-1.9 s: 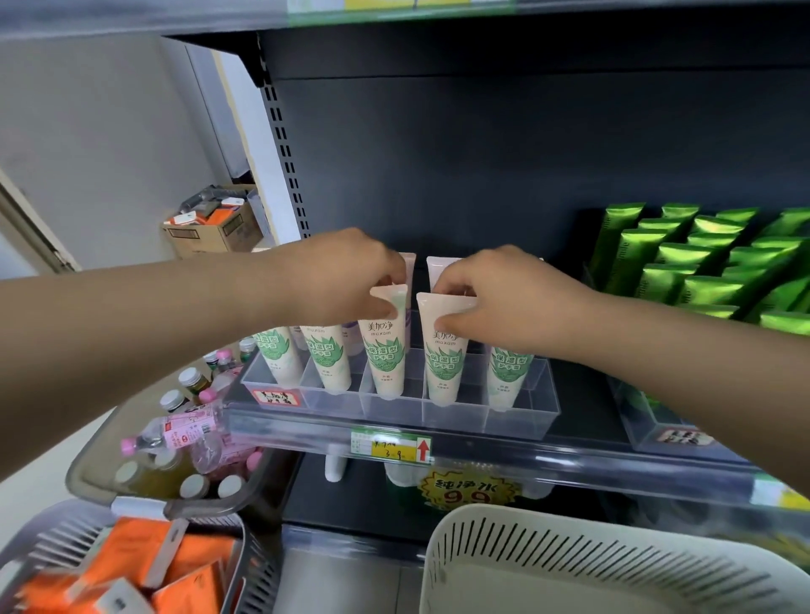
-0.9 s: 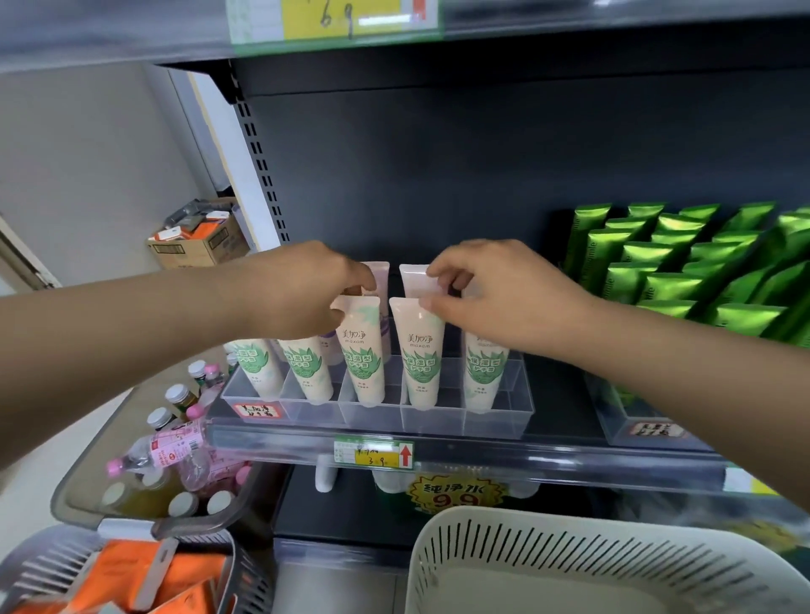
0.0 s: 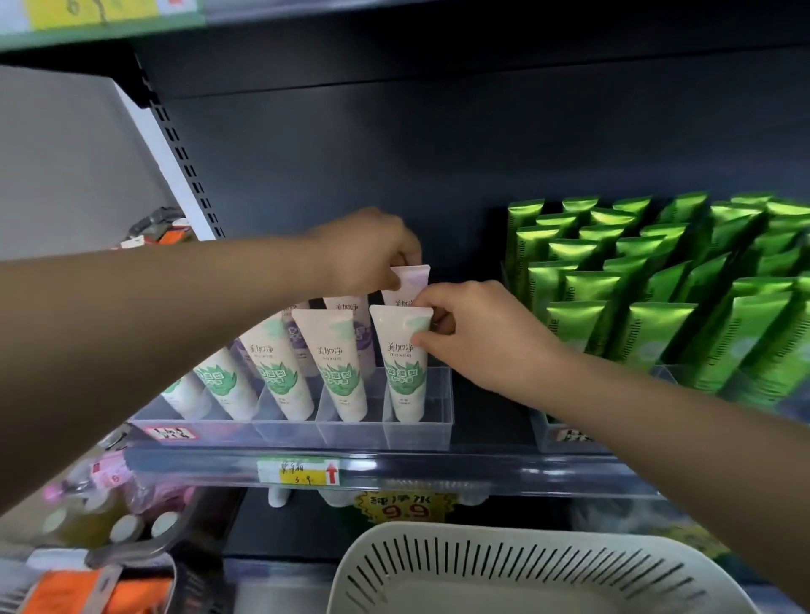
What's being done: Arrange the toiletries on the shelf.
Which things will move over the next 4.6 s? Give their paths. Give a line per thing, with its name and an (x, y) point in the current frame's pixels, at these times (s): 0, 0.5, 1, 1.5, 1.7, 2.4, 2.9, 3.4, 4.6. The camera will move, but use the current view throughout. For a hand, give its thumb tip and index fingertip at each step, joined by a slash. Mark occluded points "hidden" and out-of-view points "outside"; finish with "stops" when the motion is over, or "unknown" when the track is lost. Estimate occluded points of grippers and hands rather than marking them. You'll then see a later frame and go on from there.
pale tube with purple print: (406, 289) (407, 288) (419, 336) stops
green chamomile tube: (570, 333) (570, 333) (570, 333) (570, 333) (539, 352) (552, 357) (560, 356) stops
green chamomile tube: (648, 337) (648, 337) (648, 337) (648, 337) (662, 361) (643, 357) stops
green chamomile tube: hidden hidden hidden (582, 302) (582, 302) (582, 302) (582, 302) (578, 301) (548, 305)
left hand: (397, 281)/(414, 272) (398, 275)/(415, 276) (409, 243)/(440, 217) (586, 302)/(584, 270) (569, 327)/(568, 297) (551, 330)/(552, 304) (519, 262)/(530, 233) (534, 271)/(536, 260) (528, 267)/(524, 265)
right hand: (414, 335)/(402, 321) (418, 332)/(406, 320) (481, 316)/(469, 268) (687, 311)/(662, 270) (662, 325)/(639, 288) (642, 326)/(619, 282) (630, 258)/(615, 237) (596, 276)/(577, 271) (556, 285)/(552, 277)

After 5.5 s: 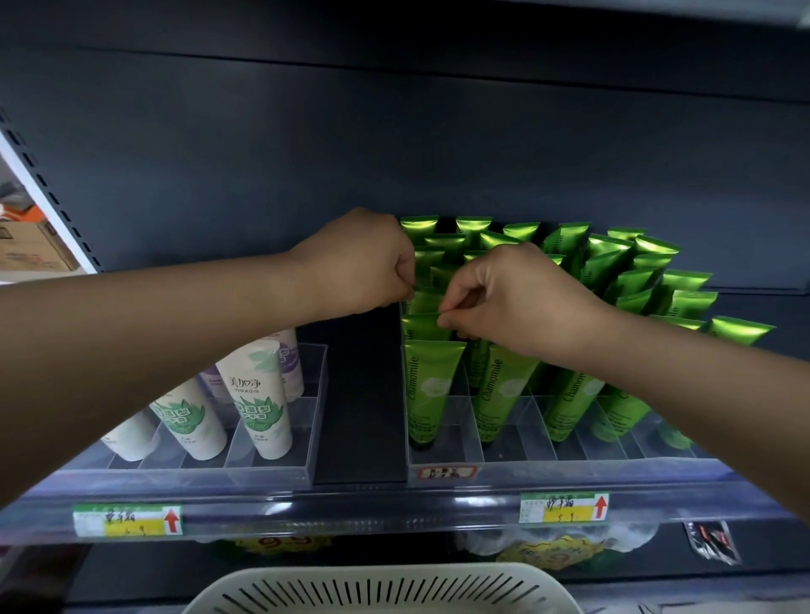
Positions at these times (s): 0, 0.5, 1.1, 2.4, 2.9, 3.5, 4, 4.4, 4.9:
green chamomile tube: hidden hidden (446, 278) (444, 280) (422, 280) stops
left hand: (411, 289)/(412, 291) (404, 283)/(408, 286) (407, 285)/(408, 290) (410, 250)/(415, 239) (409, 249)/(411, 244) (385, 236)/(400, 233) (411, 220)/(421, 209) (401, 220)/(418, 212) (406, 212)/(407, 225)
right hand: (435, 318)/(435, 320) (433, 323)/(435, 323) (441, 318)/(440, 307) (450, 273)/(440, 264) (427, 269)/(418, 265) (448, 239)/(440, 233) (449, 235)/(432, 229) (434, 238)/(424, 233) (420, 241)/(413, 231)

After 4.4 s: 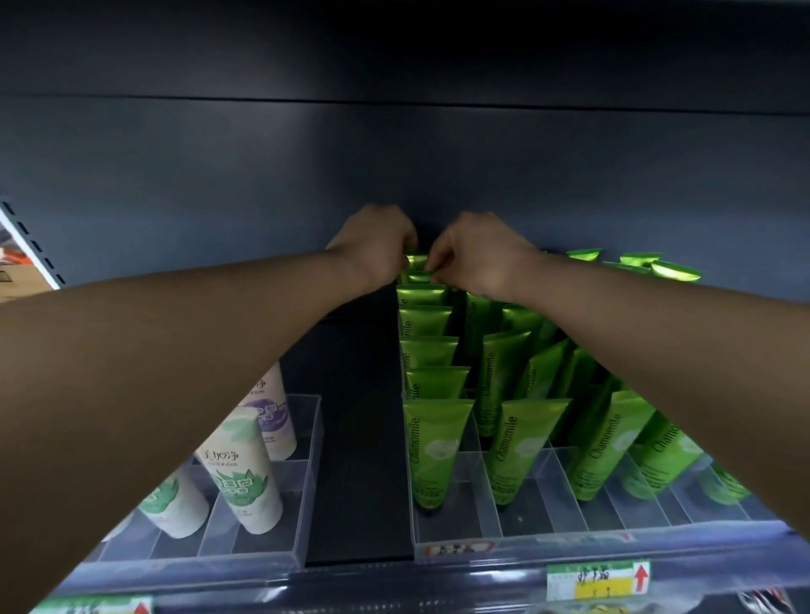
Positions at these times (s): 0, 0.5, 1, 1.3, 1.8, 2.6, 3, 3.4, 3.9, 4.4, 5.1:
green chamomile tube: hidden hidden (505, 278) (500, 274) (483, 276) (487, 276) (487, 276) (487, 276) (487, 276) (487, 276) hidden
green chamomile tube: (520, 320) (520, 320) (520, 320) (520, 320) (520, 320) (520, 320) (516, 317) (496, 319) (489, 318) (499, 318) hidden
left hand: (397, 254)/(416, 245) (402, 246)/(404, 259) (434, 222)/(443, 208) (467, 252)/(483, 238) (456, 249)/(470, 259) (480, 229)/(495, 221) (482, 298)/(491, 280) (468, 284)/(478, 281) (468, 278)/(473, 289) (479, 260)/(497, 249) (493, 329)/(514, 319)
right hand: (433, 273)/(422, 267) (418, 277)/(410, 266) (496, 229)/(481, 217) (508, 271)/(497, 260) (498, 268)/(482, 267) (516, 256)/(506, 247) (525, 312)/(508, 300) (507, 314)/(496, 305) (493, 315)/(482, 303) (541, 291)/(530, 290) (544, 349)/(527, 345)

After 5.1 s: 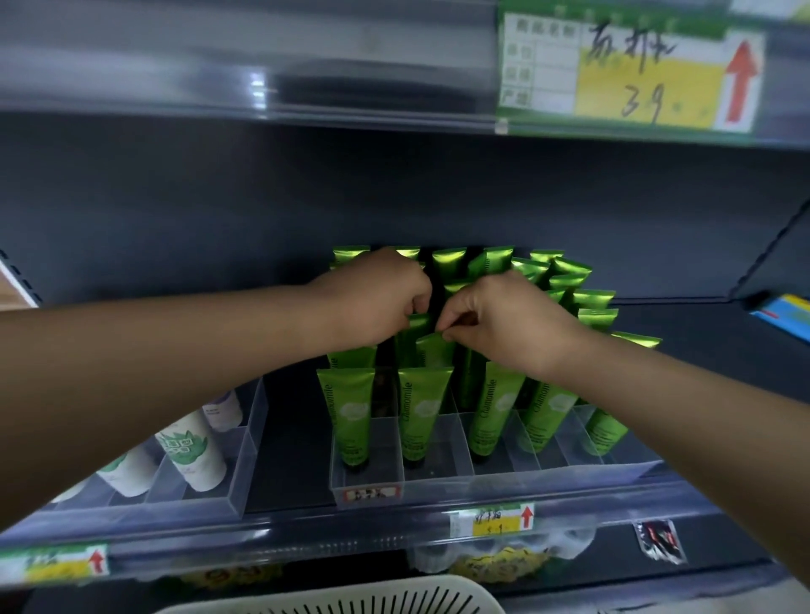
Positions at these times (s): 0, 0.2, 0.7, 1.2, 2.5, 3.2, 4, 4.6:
green chamomile tube: (435, 351) (428, 351) (416, 353) stops
green chamomile tube: hidden hidden hidden hidden (530, 363) (530, 363) (490, 348) (481, 348)
left hand: (406, 314)/(426, 305) (405, 312)/(422, 305) (399, 309)/(410, 314) (410, 309)/(421, 297) (492, 373)/(512, 354) (505, 316)/(508, 309) (471, 300)/(475, 308) (468, 305)/(471, 312)
right hand: (444, 330)/(431, 327) (438, 332)/(427, 331) (424, 340)/(414, 339) (457, 331)/(450, 312) (565, 367)/(548, 356) (552, 329)/(542, 321) (498, 339)/(480, 334) (486, 347)/(471, 335)

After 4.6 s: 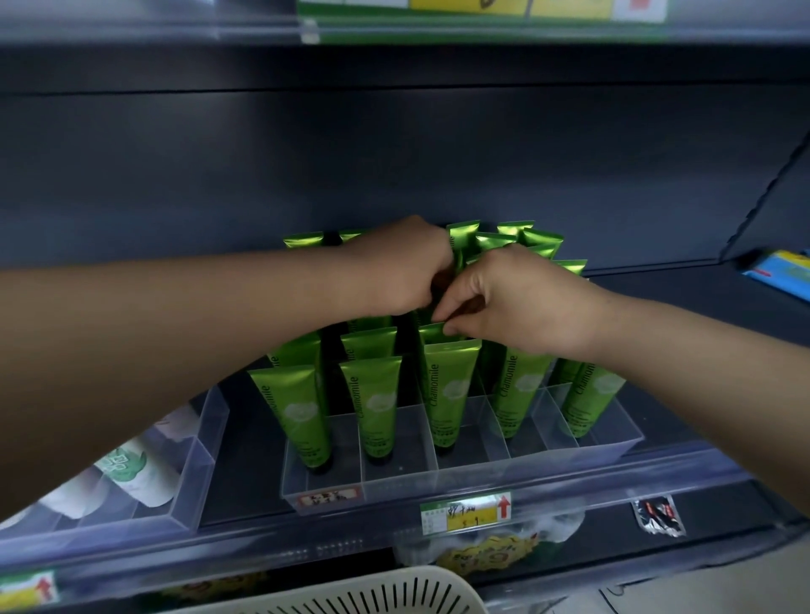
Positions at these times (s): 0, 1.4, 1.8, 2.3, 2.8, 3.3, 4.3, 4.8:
green chamomile tube: hidden (453, 280) (427, 285) (419, 285) (425, 283) stops
left hand: (423, 287)/(426, 294) (415, 268)/(420, 253) (409, 252)/(412, 249) (408, 256)/(407, 259) (413, 232)/(410, 236) (407, 239)/(411, 221) (399, 228)/(400, 232) (446, 208)/(448, 209)
right hand: (441, 331)/(426, 319) (452, 268)/(438, 261) (425, 276)/(412, 272) (419, 285)/(408, 276) (450, 217)/(443, 223) (442, 237)/(423, 234) (412, 245)/(404, 233) (490, 231)/(482, 227)

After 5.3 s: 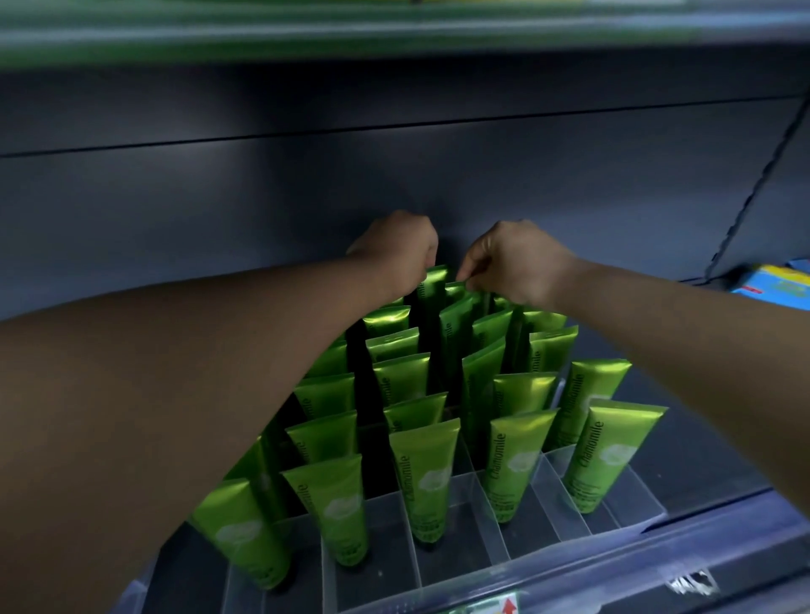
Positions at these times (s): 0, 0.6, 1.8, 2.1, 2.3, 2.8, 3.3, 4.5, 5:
green chamomile tube: (491, 329) (491, 329) (475, 335) (467, 333) (464, 336) (463, 337) (473, 336) hidden hidden
green chamomile tube: (481, 376) (481, 376) (481, 376) (481, 376) (481, 376) (481, 376) (481, 376) (481, 366) (494, 364)
green chamomile tube: (523, 392) (523, 392) (523, 392) (523, 392) (523, 392) (523, 392) (523, 392) (497, 396) (504, 394)
left hand: (417, 268)/(431, 266) (412, 263)/(429, 270) (442, 310)/(456, 303) (439, 300)/(452, 302) (437, 298)/(451, 303) (438, 297)/(444, 303) (438, 288)/(459, 270) (460, 341)/(477, 336) (468, 328)/(484, 317)
right hand: (471, 282)/(457, 280) (447, 285)/(433, 281) (477, 324)/(462, 316) (464, 325)/(450, 312) (459, 326)/(446, 315) (463, 330)/(449, 315) (497, 304)/(487, 291) (502, 388)/(488, 378) (533, 349)/(518, 332)

